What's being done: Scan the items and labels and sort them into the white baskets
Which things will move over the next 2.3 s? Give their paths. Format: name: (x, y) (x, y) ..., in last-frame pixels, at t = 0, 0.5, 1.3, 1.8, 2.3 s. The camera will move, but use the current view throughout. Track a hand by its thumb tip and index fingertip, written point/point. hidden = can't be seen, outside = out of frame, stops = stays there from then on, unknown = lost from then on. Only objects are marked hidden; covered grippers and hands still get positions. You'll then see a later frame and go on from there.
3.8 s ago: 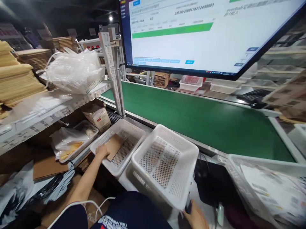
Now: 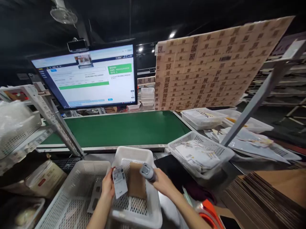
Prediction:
gray barcode scanner: (147, 172) (126, 191) (127, 198) (131, 187) (133, 198)
white shipping label: (120, 182) (117, 177) (133, 180) stops
small white barcoded box: (97, 190) (97, 184) (98, 174) (114, 181) (119, 187)
small white barcoded box: (93, 205) (93, 205) (93, 205) (93, 205) (95, 184)
left hand: (113, 168)/(115, 167) (106, 167)/(106, 164) (96, 184)/(98, 180) (108, 192)/(116, 188) (98, 182)/(95, 184)
right hand: (152, 179)/(152, 174) (138, 201)/(134, 192) (139, 210)/(133, 198) (134, 199)/(135, 192) (145, 208)/(137, 197)

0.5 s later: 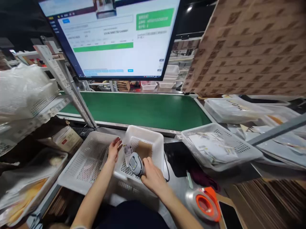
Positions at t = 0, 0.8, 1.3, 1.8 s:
gray barcode scanner: (136, 164) (137, 170) (141, 163) (142, 171)
white shipping label: (128, 151) (144, 157) stops
small white barcoded box: (110, 153) (110, 146) (126, 154) (130, 160)
small white barcoded box: (106, 168) (106, 168) (106, 168) (108, 152)
left hand: (118, 141)/(118, 138) (108, 153)/(110, 150) (120, 161)/(127, 160) (110, 151)/(107, 152)
right hand: (146, 174)/(143, 167) (147, 181)/(142, 171) (144, 172)/(145, 167) (152, 181)/(146, 171)

